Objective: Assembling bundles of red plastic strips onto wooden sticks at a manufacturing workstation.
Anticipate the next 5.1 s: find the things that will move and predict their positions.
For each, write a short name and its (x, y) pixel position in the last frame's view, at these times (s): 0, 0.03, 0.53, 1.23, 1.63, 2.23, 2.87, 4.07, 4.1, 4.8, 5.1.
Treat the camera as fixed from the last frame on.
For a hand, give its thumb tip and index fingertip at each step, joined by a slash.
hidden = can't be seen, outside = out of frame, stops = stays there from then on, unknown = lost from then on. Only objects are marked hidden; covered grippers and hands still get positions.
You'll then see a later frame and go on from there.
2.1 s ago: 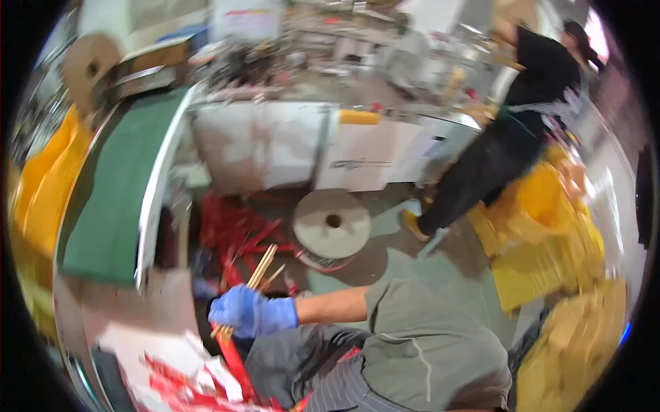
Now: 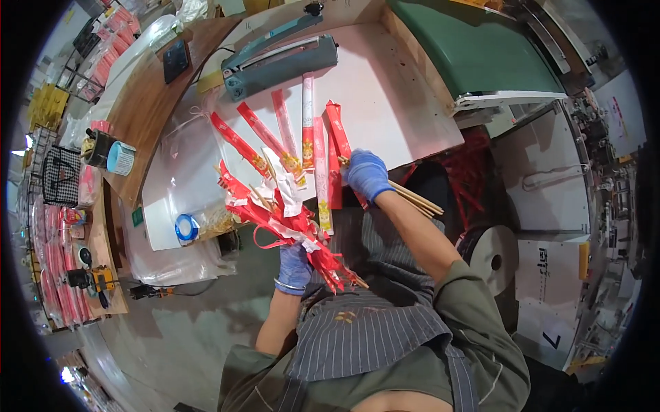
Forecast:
bunch of torn red and white wrappers: (284, 219) (285, 219) (267, 197) (296, 200) (270, 201) (269, 194) (301, 227) (292, 226) (293, 226) (289, 212) (287, 223)
bunch of wooden chopsticks: (394, 187) (392, 186) (417, 240) (402, 196) (397, 242) (398, 228) (386, 169) (412, 142) (403, 143) (363, 169) (398, 150)
red chopstick packet: (338, 132) (339, 132) (361, 196) (380, 262) hidden hidden hidden hidden hidden hidden hidden
left hand: (303, 235)/(310, 218) (303, 235)/(310, 217) (268, 200)/(300, 184) (309, 202)/(330, 207) (303, 198)/(311, 201) (308, 197)/(312, 200) (337, 248)/(330, 228) (308, 260)/(309, 254) (305, 259)/(310, 253) (294, 232)/(304, 215) (280, 239)/(299, 217)
right hand: (344, 163)/(358, 164) (345, 161)/(358, 162) (399, 246)/(399, 240) (391, 195)/(397, 205) (356, 245)/(365, 237) (357, 230)/(366, 227) (364, 150)/(361, 166) (374, 107)/(373, 108) (368, 115)/(366, 113) (335, 172)/(340, 170) (353, 124)/(360, 128)

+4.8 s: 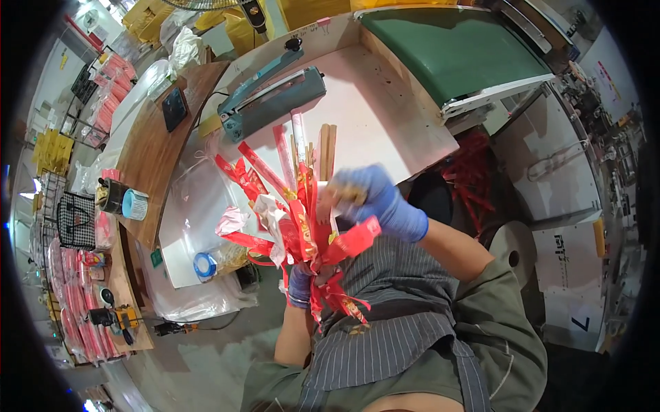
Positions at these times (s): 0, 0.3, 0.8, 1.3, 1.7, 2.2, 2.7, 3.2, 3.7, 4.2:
bunch of torn red and white wrappers: (301, 242) (299, 253) (303, 263) (240, 269) (292, 184) (256, 229) (239, 265) stops
bunch of wooden chopsticks: (353, 196) (379, 174) (388, 156) (408, 141) (376, 171) (393, 163) (397, 155) (404, 118) stops
red chopstick packet: (243, 187) (243, 187) (243, 187) (243, 187) (243, 187) (243, 187) (243, 187) (243, 187) (243, 187) (224, 175)
red chopstick packet: (265, 171) (265, 171) (265, 171) (265, 171) (265, 171) (265, 171) (265, 171) (265, 171) (265, 171) (237, 163)
pink chopstick packet: (284, 160) (284, 160) (284, 160) (284, 160) (284, 160) (284, 160) (284, 160) (284, 160) (284, 160) (267, 155)
pink and yellow chopstick packet: (315, 193) (315, 193) (315, 193) (315, 193) (315, 193) (315, 193) (315, 193) (315, 193) (310, 188) (300, 172)
left hand: (307, 260)/(316, 244) (294, 268)/(311, 246) (276, 281)/(286, 271) (259, 281)/(267, 276) (313, 227)/(313, 210) (275, 257)/(284, 237) (258, 272)/(257, 243) (260, 276)/(257, 255) (261, 263)/(269, 267) (262, 266)/(269, 268)
right hand: (333, 201)/(336, 198) (341, 155)/(349, 157) (399, 98)/(395, 106) (448, 74)/(442, 83) (366, 99)/(367, 110) (402, 82)/(400, 96) (410, 73)/(409, 85) (384, 94)/(390, 90) (311, 170)/(313, 149) (266, 190)/(268, 174)

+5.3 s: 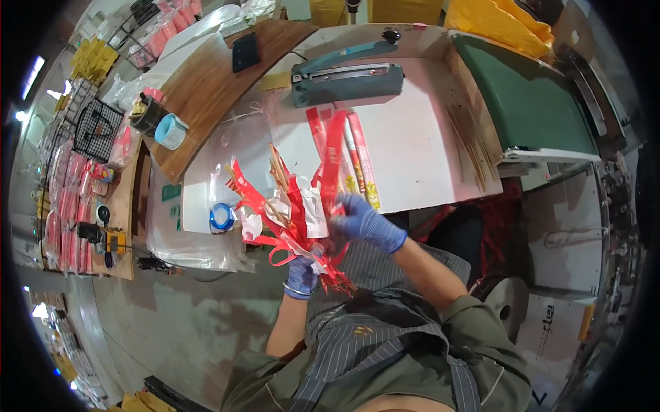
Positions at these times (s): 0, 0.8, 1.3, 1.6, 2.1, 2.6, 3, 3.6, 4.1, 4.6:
bunch of torn red and white wrappers: (294, 227) (293, 225) (301, 237) (303, 232) (318, 236) (284, 232) (289, 231) (314, 219) (307, 231) (321, 230)
white and red chopstick packet: (354, 157) (354, 157) (354, 157) (354, 157) (354, 157) (346, 140) hidden hidden hidden hidden
pair of wooden chopsticks: hidden (356, 125) (370, 145) (358, 153) (399, 154) hidden hidden hidden hidden hidden
left hand: (314, 251)/(316, 238) (324, 255)/(319, 237) (318, 254)/(333, 244) (331, 249)/(332, 235) (335, 262)/(331, 257) (309, 245)/(305, 250) (313, 237)/(317, 231) (322, 236)/(335, 225) (328, 239)/(332, 231) (341, 246)/(344, 236)
right hand: (330, 213)/(325, 197) (376, 156)/(377, 141) (391, 158)/(387, 146) (385, 175)/(379, 174) (409, 122)/(405, 132) (344, 161)/(363, 135) (357, 160)/(358, 149) (362, 182)/(360, 165) (416, 115)/(419, 118) (404, 116)/(403, 111)

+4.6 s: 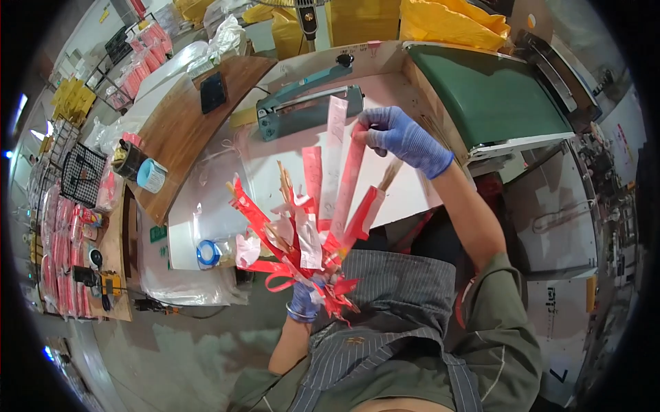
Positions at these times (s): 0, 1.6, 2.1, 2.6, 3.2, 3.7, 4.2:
bunch of torn red and white wrappers: (301, 255) (316, 253) (316, 245) (322, 255) (328, 254) (293, 252) (326, 271)
small bunch of wooden chopsticks: hidden hidden hidden (416, 169) (405, 180) (487, 150) (377, 169)
left hand: (322, 268)/(324, 259) (299, 255)/(329, 247) (337, 266)/(320, 246) (318, 272)/(324, 258) (304, 275)/(324, 271) (300, 285)/(298, 273) (281, 312)/(282, 303)
right hand: (361, 138)/(361, 132) (351, 224)/(346, 214) (342, 193)/(352, 189) (401, 138)/(401, 139) (377, 149)/(374, 154) (501, 88)/(487, 99) (368, 165)/(369, 167)

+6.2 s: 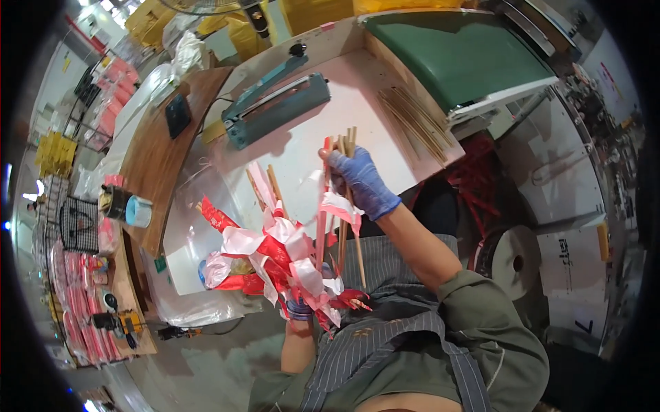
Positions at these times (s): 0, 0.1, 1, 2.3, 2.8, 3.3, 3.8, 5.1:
bunch of torn red and white wrappers: (280, 263) (280, 260) (278, 215) outside hidden hidden hidden hidden
small bunch of wooden chopsticks: (348, 201) (350, 199) (398, 136) stops
bunch of red chopstick packets: hidden hidden hidden hidden (440, 202) (432, 197) (433, 197) (455, 171)
left hand: (309, 282)/(309, 268) (277, 278)/(310, 262) (296, 235)/(299, 216) outside unknown
right hand: (329, 150)/(339, 160) (327, 151)/(336, 162) (344, 265)/(338, 218) (498, 202)/(498, 200) (481, 223)/(490, 216) (471, 212)/(472, 208) (497, 195)/(506, 191) (483, 227)/(484, 228)

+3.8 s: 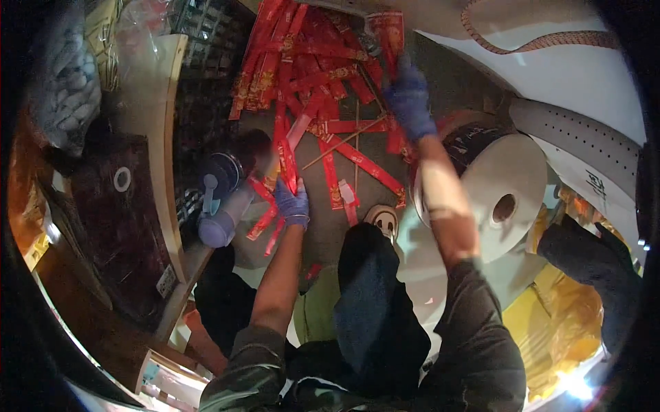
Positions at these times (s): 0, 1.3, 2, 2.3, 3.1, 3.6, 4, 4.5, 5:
bunch of red chopstick packets: (288, 160) (275, 101) (282, 152) (283, 161) (306, 164) (317, 170) (300, 175) (293, 202) (254, 370)
left hand: (300, 180)/(278, 176) (300, 120)/(278, 114) (312, 172)/(277, 175) (308, 176)/(276, 177) (322, 164)/(321, 161) (319, 169)/(293, 162) (304, 166)/(296, 161) (306, 188)/(311, 182) (297, 404)/(282, 389)
right hand: (382, 78)/(395, 52) (393, 176)/(397, 171) (369, 148)/(376, 121) (367, 141)/(371, 124) (325, 183)/(328, 183) (325, 176)/(327, 171) (305, 178)/(305, 173) (293, 209)/(287, 200) (273, 400)/(269, 366)

